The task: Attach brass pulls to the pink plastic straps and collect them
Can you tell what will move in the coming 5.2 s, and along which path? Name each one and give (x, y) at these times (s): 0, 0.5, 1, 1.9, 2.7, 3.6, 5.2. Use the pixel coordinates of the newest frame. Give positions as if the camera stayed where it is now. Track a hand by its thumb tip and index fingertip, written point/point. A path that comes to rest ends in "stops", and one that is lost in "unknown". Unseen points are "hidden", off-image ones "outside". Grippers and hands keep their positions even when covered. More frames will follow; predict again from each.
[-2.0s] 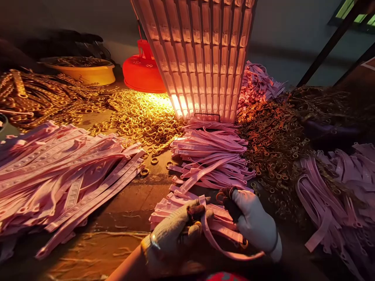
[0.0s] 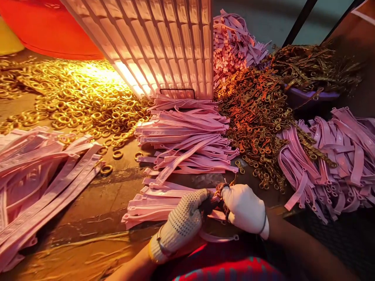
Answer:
pink plastic strap: (208, 237) (196, 207) hidden hidden hidden hidden hidden
brass pull: (219, 192) (232, 191) hidden hidden hidden hidden hidden
brass pull: hidden hidden hidden (215, 197) (218, 194) (240, 170) hidden
handful of brass rings: hidden hidden (188, 203) (200, 219) hidden hidden hidden
right hand: (224, 204)/(224, 200) (240, 201)/(234, 200) (250, 171)/(244, 166) (221, 197)/(218, 202) (220, 203)/(219, 200) (246, 182)/(239, 172) unknown

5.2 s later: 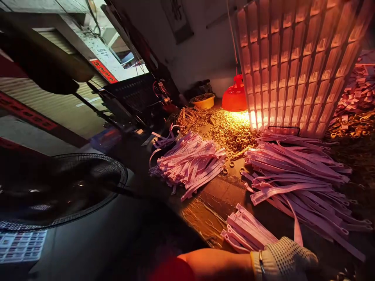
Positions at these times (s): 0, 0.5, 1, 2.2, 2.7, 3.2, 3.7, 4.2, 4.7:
pink plastic strap: hidden hidden hidden hidden hidden (309, 223) outside outside outside
brass pull: hidden hidden hidden (352, 274) (362, 272) (361, 271) (355, 270) (336, 268) (335, 260)
handful of brass rings: hidden hidden (286, 237) hidden hidden (296, 239) (300, 259) hidden hidden

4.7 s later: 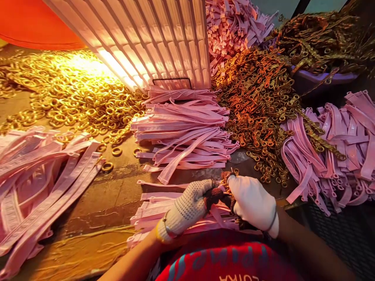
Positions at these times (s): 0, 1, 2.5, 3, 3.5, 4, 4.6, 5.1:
pink plastic strap: (216, 212) (194, 186) hidden hidden hidden hidden hidden hidden
bunch of pink plastic straps: (190, 152) (190, 152) (190, 152) (190, 152) (190, 152) (190, 152) (190, 135) (190, 142)
brass pull: hidden hidden (218, 172) (213, 179) (220, 187) (212, 185) hidden hidden
handful of brass rings: hidden hidden (206, 184) (196, 195) hidden hidden hidden hidden
left hand: (222, 188)/(220, 198) (167, 174)/(179, 176) (203, 177)/(209, 165) (206, 177)/(205, 185) (215, 190)/(208, 200) (200, 184)/(200, 191) (169, 141)/(180, 138) (204, 175)/(209, 168)
right hand: (242, 195)/(232, 190) (250, 163)/(248, 159) (213, 180)/(213, 175) (218, 190)/(208, 172) (224, 200)/(224, 197) (219, 195)/(217, 197) (215, 144)/(216, 144) (226, 156)/(218, 152)

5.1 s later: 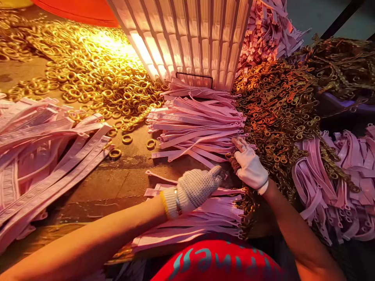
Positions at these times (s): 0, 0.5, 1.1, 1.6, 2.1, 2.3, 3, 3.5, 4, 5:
brass pull: hidden (238, 176) (232, 188) (232, 186) (227, 192) (231, 188) (232, 196) hidden hidden hidden
brass pull: hidden hidden hidden hidden hidden hidden hidden hidden (263, 191) (244, 196)
right hand: (238, 165)/(231, 159) (250, 190)/(238, 174) (240, 192)/(240, 201) (247, 202)/(239, 195) (234, 201)/(233, 202) (237, 192)/(235, 193) (232, 203)/(235, 204) (279, 195)/(281, 195) (263, 198)/(261, 187) (244, 206)/(240, 197)

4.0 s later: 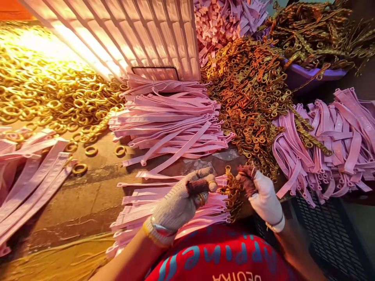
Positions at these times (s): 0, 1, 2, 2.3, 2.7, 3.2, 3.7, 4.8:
pink plastic strap: hidden hidden hidden (197, 171) (191, 184) (186, 177) (189, 183) (177, 182)
brass pull: (241, 173) (218, 182) (228, 168) (221, 179) (218, 189) (215, 190) (226, 183) hidden
left hand: (213, 183)/(212, 173) (212, 190)/(212, 191) (206, 133)/(207, 130) (208, 172)/(203, 182) (215, 199)/(211, 207) (210, 201)/(209, 205) (181, 201)/(182, 200) (209, 187)/(209, 191)
right hand: (243, 180)/(239, 170) (218, 191)/(216, 185) (236, 188)/(226, 172) (231, 198)/(221, 185) (224, 192)/(223, 198) (229, 204)/(223, 194) (229, 199)/(228, 193) (217, 198)/(212, 190)

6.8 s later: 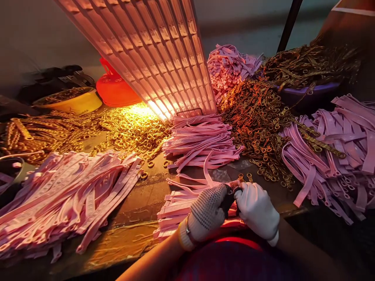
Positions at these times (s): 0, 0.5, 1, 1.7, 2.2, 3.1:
pink plastic strap: (207, 176) (209, 174) (206, 179) (199, 177) stops
brass pull: hidden hidden hidden (246, 153) (242, 162) (234, 180)
right hand: (240, 189)/(240, 195) (240, 204)/(236, 198) (246, 195)/(244, 192) (246, 156)/(241, 152) unknown

